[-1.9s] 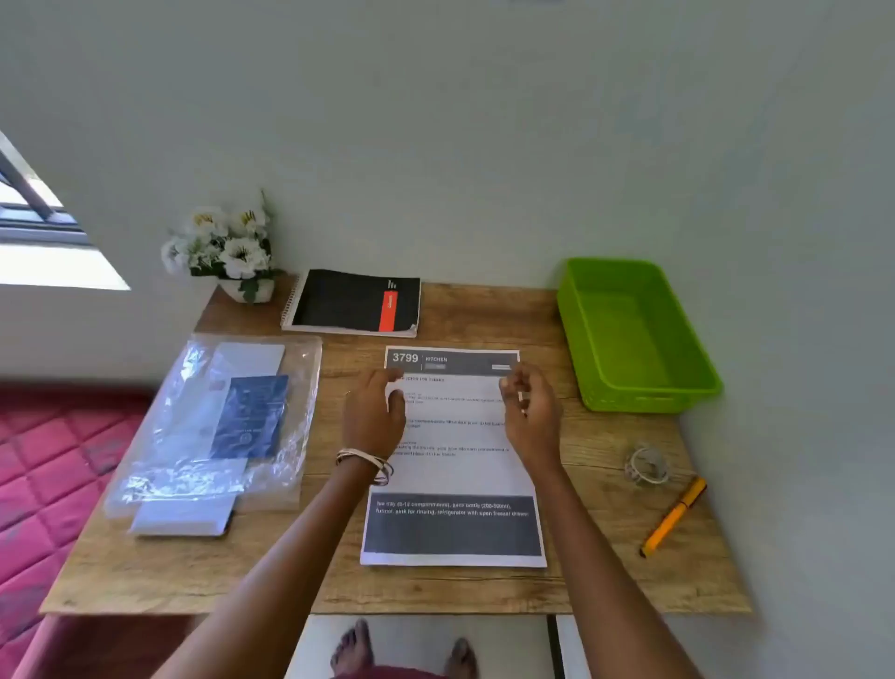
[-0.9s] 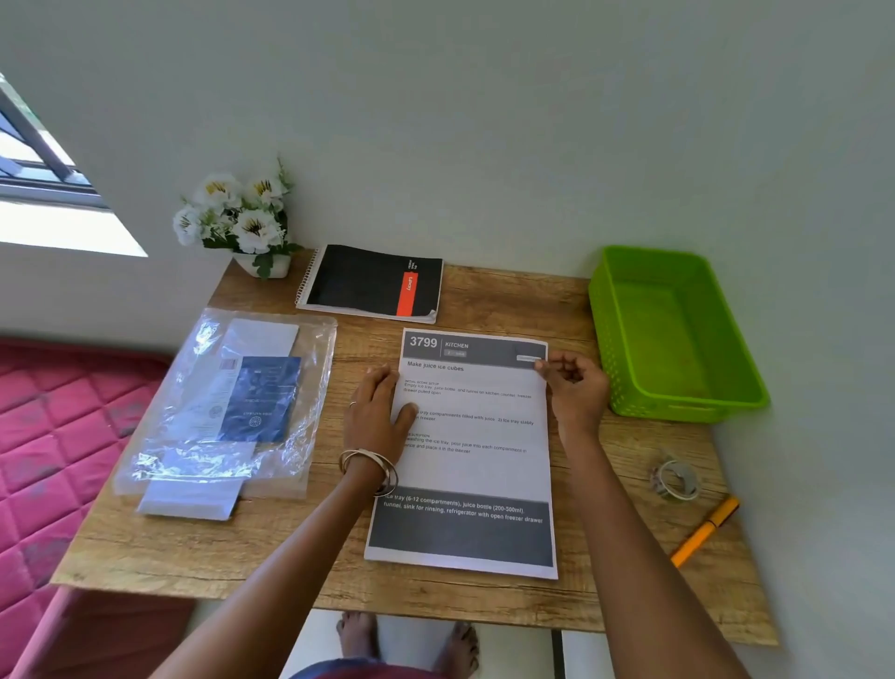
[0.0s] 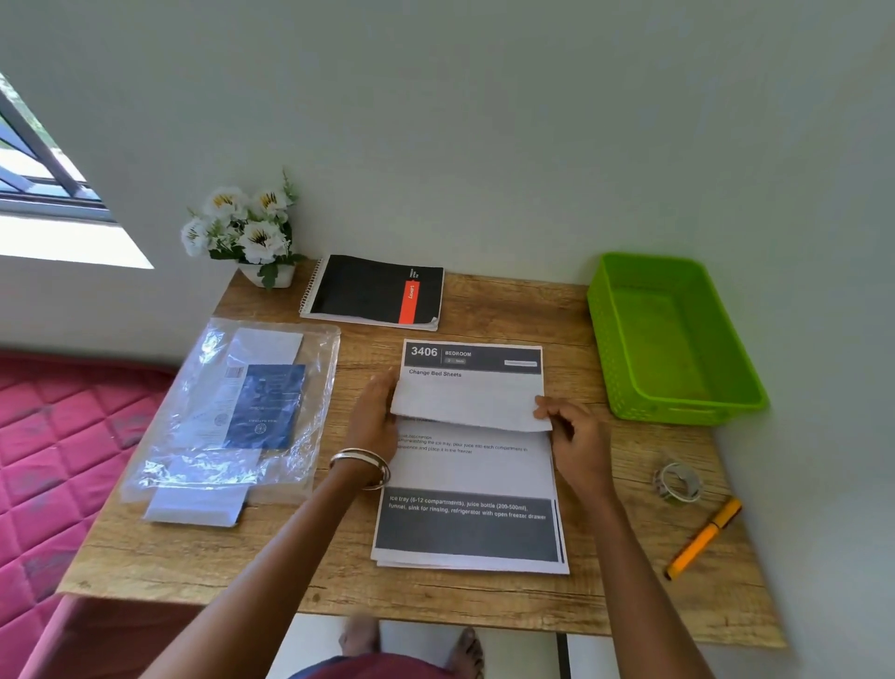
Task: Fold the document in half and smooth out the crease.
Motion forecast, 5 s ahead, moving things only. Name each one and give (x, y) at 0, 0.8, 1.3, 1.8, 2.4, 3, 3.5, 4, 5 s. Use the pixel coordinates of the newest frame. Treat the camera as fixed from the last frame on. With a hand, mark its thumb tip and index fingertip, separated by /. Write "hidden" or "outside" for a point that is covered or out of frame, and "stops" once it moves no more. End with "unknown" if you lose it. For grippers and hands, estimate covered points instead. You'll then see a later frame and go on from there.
printed paper document: (471, 469) (470, 459) (469, 465) (468, 469) (469, 446) stops
left hand: (395, 406)/(399, 369) (412, 422)/(413, 391) (409, 427)/(412, 402) (421, 456)/(416, 415) (378, 441)/(414, 440) (407, 473)/(415, 433) (416, 483)/(417, 438) (424, 489)/(425, 434) (420, 488)/(411, 446)
right hand: (558, 425)/(537, 412) (440, 422)/(450, 382) (517, 436)/(529, 400) (468, 574)/(464, 500) (486, 479)/(485, 483) (442, 480)/(434, 439) (515, 496)/(529, 447) (522, 506)/(526, 455) (535, 513)/(520, 474)

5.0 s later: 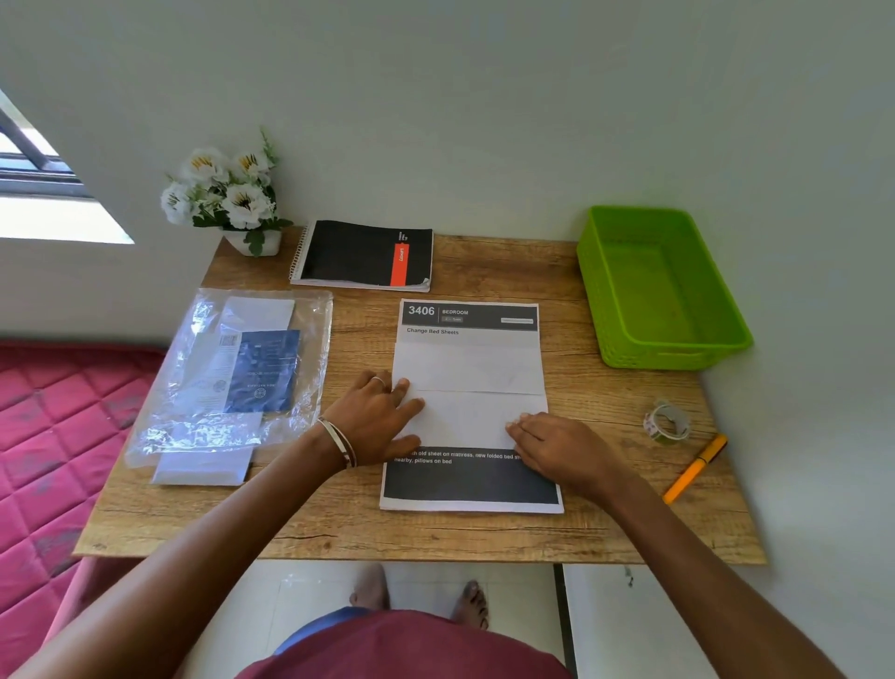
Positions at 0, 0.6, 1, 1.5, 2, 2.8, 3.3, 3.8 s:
printed paper document: (470, 395) (469, 372) (472, 362) (471, 362) (471, 360) (470, 360) (473, 363) (483, 360)
left hand: (422, 439)/(411, 403) (416, 402)/(416, 386) (405, 365)/(400, 375) (405, 374)/(428, 347) (408, 374)/(426, 343) (416, 375)/(420, 335) (419, 372)/(418, 336) (415, 344)/(407, 345)
right hand: (533, 460)/(517, 424) (528, 395)/(515, 384) (527, 368)/(549, 336) (456, 376)/(454, 342) (516, 373)/(519, 338) (507, 378)/(516, 343) (505, 377)/(511, 337) (534, 350)/(536, 339)

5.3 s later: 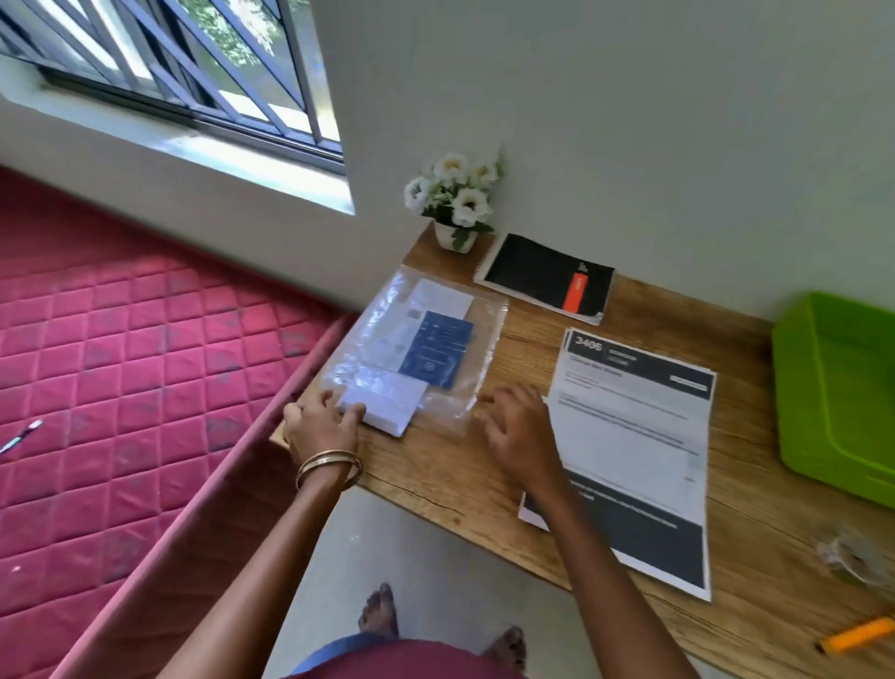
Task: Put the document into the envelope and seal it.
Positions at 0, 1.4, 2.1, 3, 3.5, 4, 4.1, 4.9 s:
long white envelope: (408, 356) (344, 331) (536, 307) (628, 359) (582, 397) (549, 387) (555, 384) (545, 381)
left hand: (361, 409)/(334, 398) (248, 265)/(271, 255) (469, 283)/(457, 264) (634, 370)/(632, 363) (585, 355)/(606, 340) (639, 437)/(644, 311) (626, 432)/(636, 308) (593, 432)/(638, 338)
right hand: (480, 412)/(479, 398) (418, 404)/(424, 401) (701, 384)/(635, 368) (689, 448)/(697, 414) (695, 381)/(752, 337) (680, 365)/(665, 358) (679, 365)/(663, 362) (651, 387)/(652, 366)

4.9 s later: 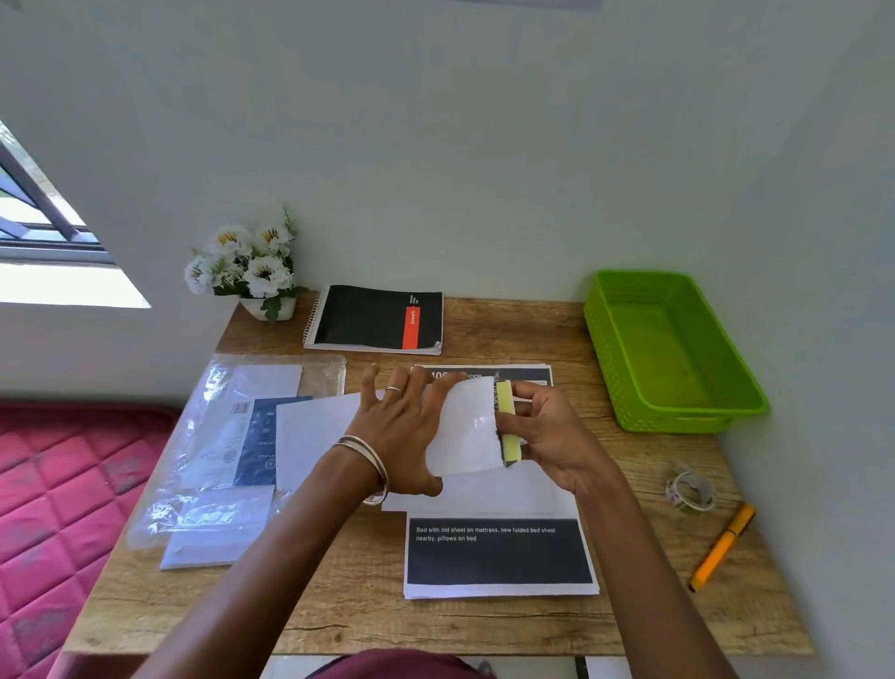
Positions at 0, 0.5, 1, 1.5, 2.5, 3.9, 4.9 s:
printed paper document: (475, 491) (475, 491) (475, 491) (475, 491) (475, 491) (475, 491) (510, 449)
long white envelope: (396, 434) (423, 426) (417, 430) (409, 439) (398, 435) (386, 430) (357, 422)
left hand: (448, 477)/(458, 369) (434, 466)/(438, 358) (421, 480)/(430, 370) (457, 490)/(467, 384) (445, 472)/(438, 368) (429, 459)/(420, 387) (395, 454)/(378, 374)
right hand: (482, 414)/(479, 392) (497, 425)/(482, 405) (499, 414)/(492, 404) (498, 422)/(488, 409) (508, 407)/(509, 399) (527, 388)/(511, 390) (557, 422)/(559, 414)

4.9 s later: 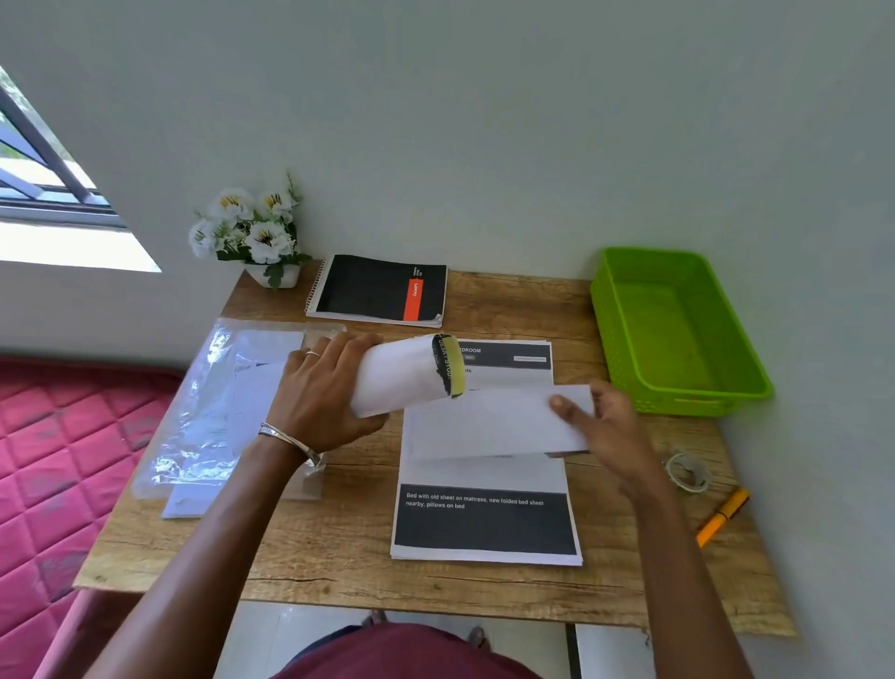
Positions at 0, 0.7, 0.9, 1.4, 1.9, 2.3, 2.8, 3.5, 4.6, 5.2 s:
printed paper document: (501, 421) (569, 366) (557, 385) (529, 390) (502, 389) hidden hidden hidden hidden hidden
long white envelope: (350, 388) (358, 387) (351, 394) (375, 415) (387, 419) (389, 415) (385, 414) (415, 440) (447, 473) (430, 460)
left hand: (387, 421)/(373, 342) (404, 425)/(389, 339) (402, 428)/(391, 340) (429, 450)/(421, 357) (441, 450)/(430, 358) (446, 448)/(432, 354) (444, 446)/(424, 352) (479, 457)/(439, 347) (475, 353)/(462, 322) (444, 329)/(441, 308)
right hand: (550, 397)/(553, 389) (630, 379)/(643, 363) (615, 389)/(623, 373) (561, 369)/(614, 349) (509, 378)/(508, 380) (475, 381)/(482, 378) (468, 385)/(487, 363) (488, 396)/(531, 363) (497, 366)/(501, 360) (498, 373)/(491, 355)

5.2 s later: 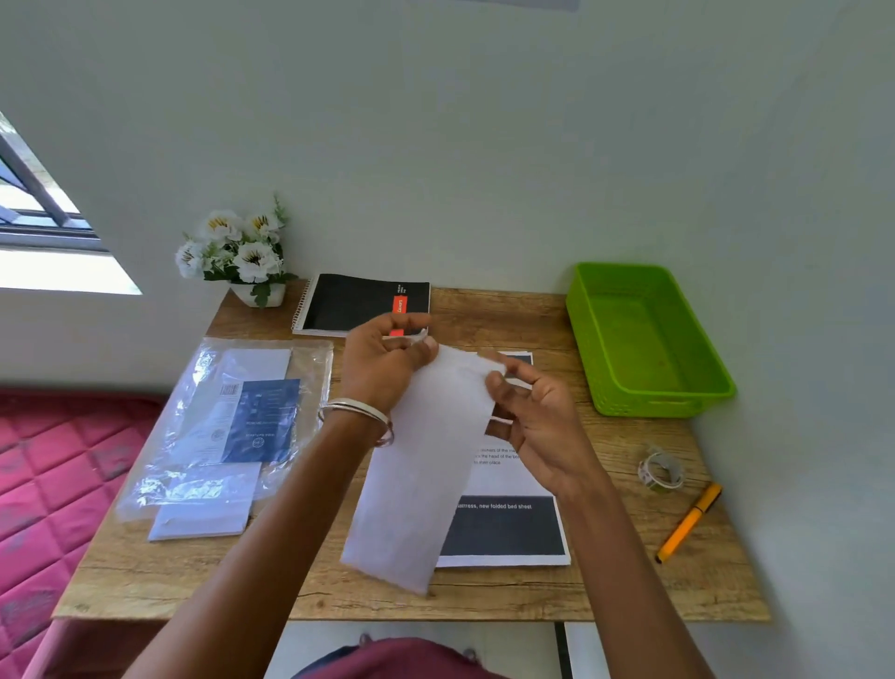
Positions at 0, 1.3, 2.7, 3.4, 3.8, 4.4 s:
long white envelope: (424, 465) (467, 407) (459, 440) stops
small tape roll: (661, 470) (661, 470) (686, 458) (731, 457) (721, 454) (693, 464)
short piece of tape: hidden hidden hidden hidden (635, 448) (583, 423)
left hand: (433, 339)/(430, 319) (369, 392)/(361, 375) (575, 453)/(589, 450) (656, 455)/(653, 452) (622, 439)/(625, 443) (572, 417)/(571, 421)
right hand: (485, 378)/(478, 362) (571, 444)/(563, 418) (671, 467)/(677, 475) (684, 473)/(677, 470) (683, 477)/(678, 466) (653, 481)/(659, 466)

